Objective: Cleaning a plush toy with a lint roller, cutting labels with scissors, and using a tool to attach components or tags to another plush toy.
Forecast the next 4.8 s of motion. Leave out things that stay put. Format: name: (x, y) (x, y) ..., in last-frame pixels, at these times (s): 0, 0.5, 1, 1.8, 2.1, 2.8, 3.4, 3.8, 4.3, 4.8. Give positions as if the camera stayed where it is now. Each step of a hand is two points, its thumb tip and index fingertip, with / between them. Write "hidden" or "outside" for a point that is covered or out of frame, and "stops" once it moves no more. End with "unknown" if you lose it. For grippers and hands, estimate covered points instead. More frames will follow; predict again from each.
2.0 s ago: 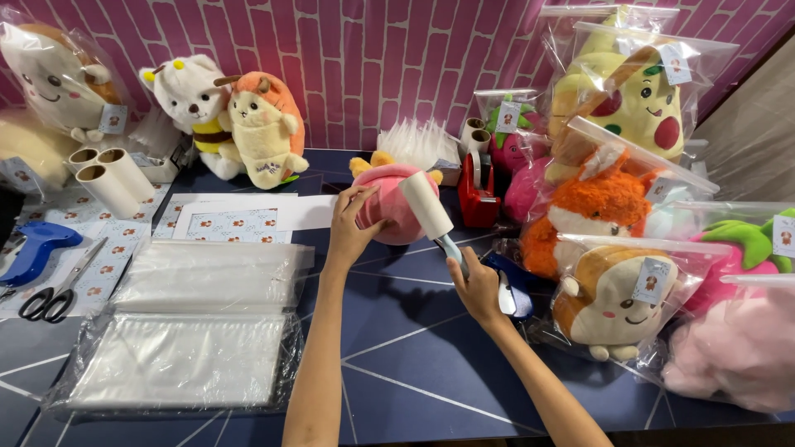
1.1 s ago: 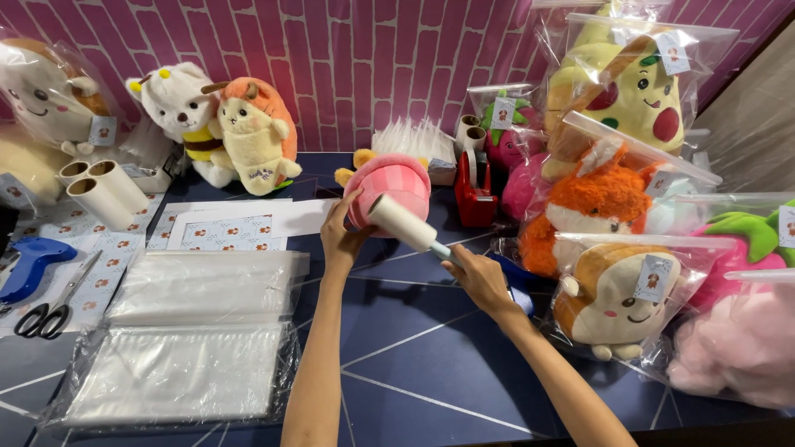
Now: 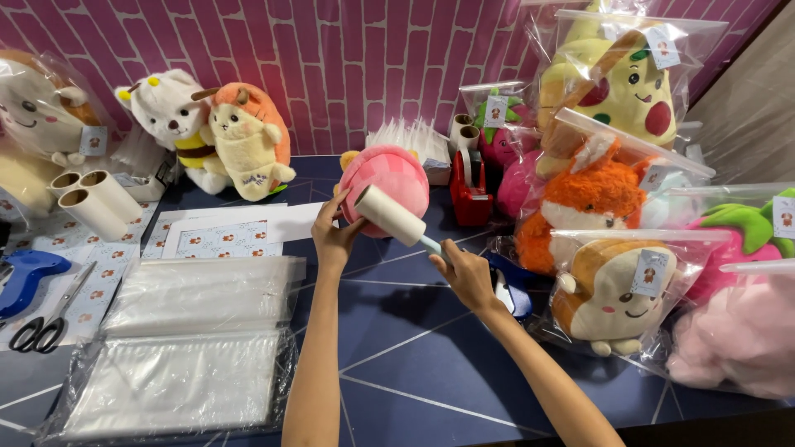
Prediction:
yellow plush bear in pink cup: (385, 187) (383, 193) (384, 214) (384, 218) (383, 206) (321, 146) (321, 135) stops
lint roller with light blue handle: (402, 223) (453, 211) (438, 210) hidden hidden (418, 216) stops
left hand: (370, 217)/(349, 187) (365, 222)/(350, 195) (356, 224)/(353, 218) (362, 249)/(341, 208) (359, 245)/(343, 203) (281, 157)/(274, 148) (283, 151)/(281, 144) (281, 158)/(282, 146) (276, 161)/(272, 147) (267, 257)/(267, 247)
right hand: (431, 258)/(441, 251) (462, 242)/(471, 248) (450, 235)/(465, 223) (433, 218)/(423, 233) (423, 223)/(421, 222) (362, 165)/(361, 150) (360, 155)/(366, 146) (363, 161)/(363, 147) (383, 175)/(381, 159) (375, 268)/(365, 261)

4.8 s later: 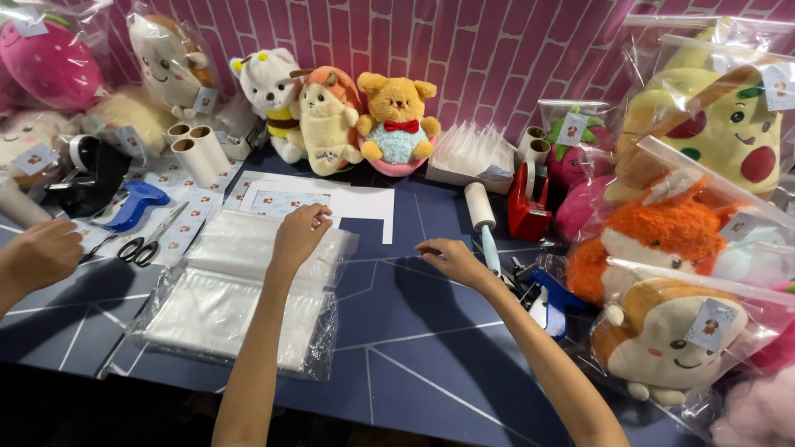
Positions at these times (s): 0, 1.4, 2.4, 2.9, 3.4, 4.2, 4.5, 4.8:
black-handled scissors: (512, 283) (512, 283) (512, 283) (512, 283) (512, 283) (495, 266) (481, 269) (476, 269)
white-bordered sheet of bear labels: (304, 200) (323, 183) (426, 184) (420, 188) (410, 199) (405, 200) stops
left hand: (330, 224)/(331, 216) (364, 174)/(360, 176) (385, 186)/(391, 183) (429, 216)/(432, 226) (409, 212)/(402, 224) (405, 214)/(403, 222) stops
right hand: (424, 255)/(416, 247) (399, 201)/(402, 195) (459, 191)/(460, 176) (447, 198)/(450, 191) (486, 218)/(483, 213) (510, 287)/(520, 283) (489, 288)/(498, 289) (485, 291)/(483, 297)

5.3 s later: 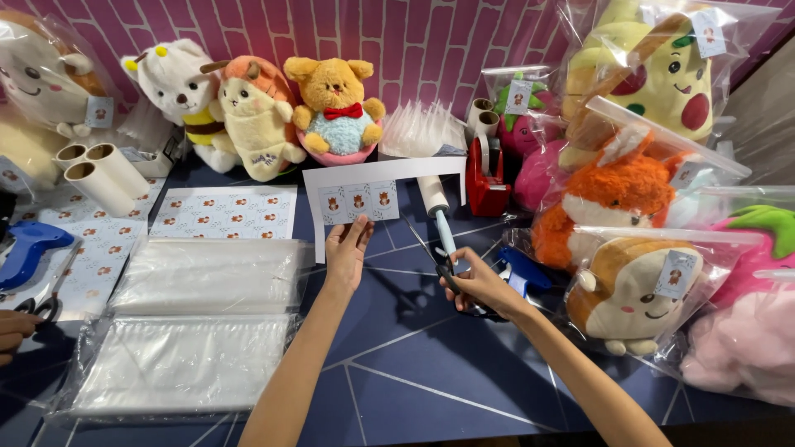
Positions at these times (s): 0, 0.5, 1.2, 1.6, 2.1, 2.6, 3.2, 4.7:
black-handled scissors: (445, 267) (443, 267) (461, 274) (425, 257) (384, 261) (381, 238) stops
right hand: (440, 282)/(448, 265) (450, 279)/(443, 275) (467, 277)/(463, 275) (419, 277)/(419, 279) (371, 279)/(380, 277) (369, 261)/(368, 258) (374, 260)/(371, 258) (370, 257)/(375, 268)

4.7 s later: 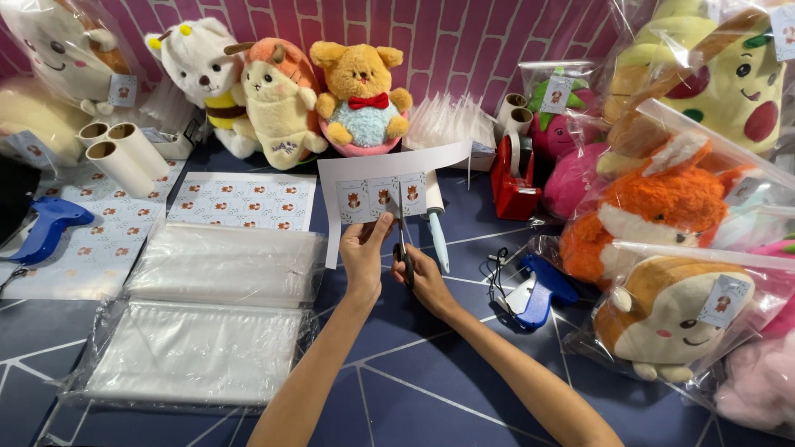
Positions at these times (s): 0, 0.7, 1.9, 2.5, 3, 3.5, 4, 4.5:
black-handled scissors: (402, 238) (403, 238) (410, 236) (410, 236) (409, 236) (403, 264) (479, 148) (462, 175)
white-bordered sheet of bear labels: (384, 190) (383, 190) (391, 194) (391, 194) (390, 194) (342, 180) (368, 180) (409, 161)
left hand: (391, 213)/(387, 220) (393, 213)/(388, 218) (402, 217)/(398, 222) (401, 219)/(398, 223) (400, 220)/(397, 224) (347, 197)/(341, 192) (363, 198)/(357, 205) (414, 200)/(373, 190)
right hand: (390, 260)/(394, 270) (390, 257)/(396, 270) (395, 254)/(401, 270) (396, 254)/(405, 269) (395, 254)/(406, 271) (401, 287)/(410, 298) (454, 183)/(465, 163) (441, 193)/(452, 199)

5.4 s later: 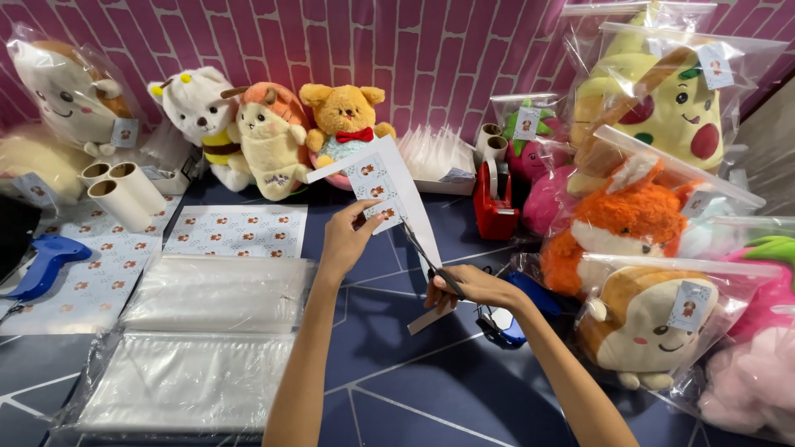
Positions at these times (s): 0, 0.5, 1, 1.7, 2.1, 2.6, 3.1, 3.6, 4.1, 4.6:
black-handled scissors: (431, 263) (422, 249) stops
right hand: (426, 279)/(430, 299) (422, 264)/(407, 276) (418, 265)/(404, 274) (422, 266)/(403, 276) (421, 269)/(404, 273) (420, 271)/(407, 274) (419, 271)/(408, 276) (416, 272)/(412, 283) stops

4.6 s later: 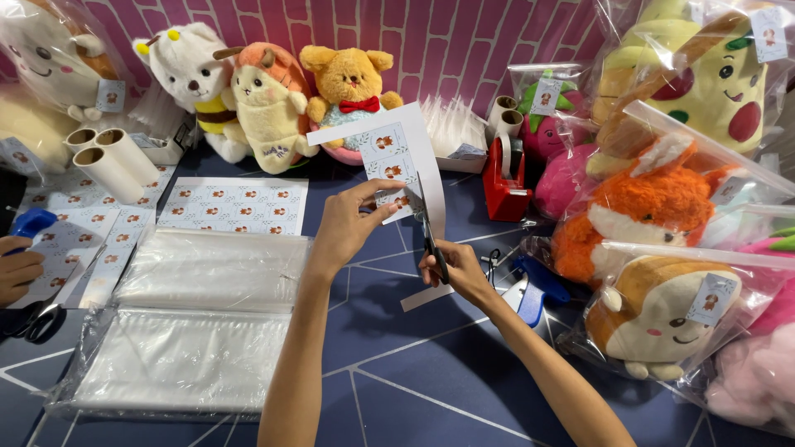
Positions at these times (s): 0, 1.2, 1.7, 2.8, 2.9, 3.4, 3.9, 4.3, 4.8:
black-handled scissors: (427, 228) (428, 227) (426, 227) (417, 255) (435, 253) (476, 230) (462, 224) (469, 245) (469, 245)
white-bordered sheet of bear labels: (396, 161) (397, 156) (395, 157) (344, 189) (346, 194) (364, 225) (360, 238) (375, 241) (365, 232)
small blue bear label: hidden hidden hidden (357, 209) (357, 214) (358, 232) (381, 227) (399, 235) (441, 223)
left hand: (395, 205)/(403, 183) (397, 204)/(403, 183) (398, 203)/(402, 182) (353, 211)/(351, 193) (353, 218)/(352, 201) (360, 236)/(355, 222) (368, 224)/(378, 212) (391, 240)/(403, 215) (414, 269)/(387, 240)
right hand: (418, 257)/(418, 268) (418, 255)/(422, 270) (417, 254)/(423, 271) (416, 267)/(424, 293) (438, 262)/(442, 291) (473, 255)/(479, 270) (467, 235)/(476, 235) (415, 237)/(414, 229) (449, 228)/(454, 221)

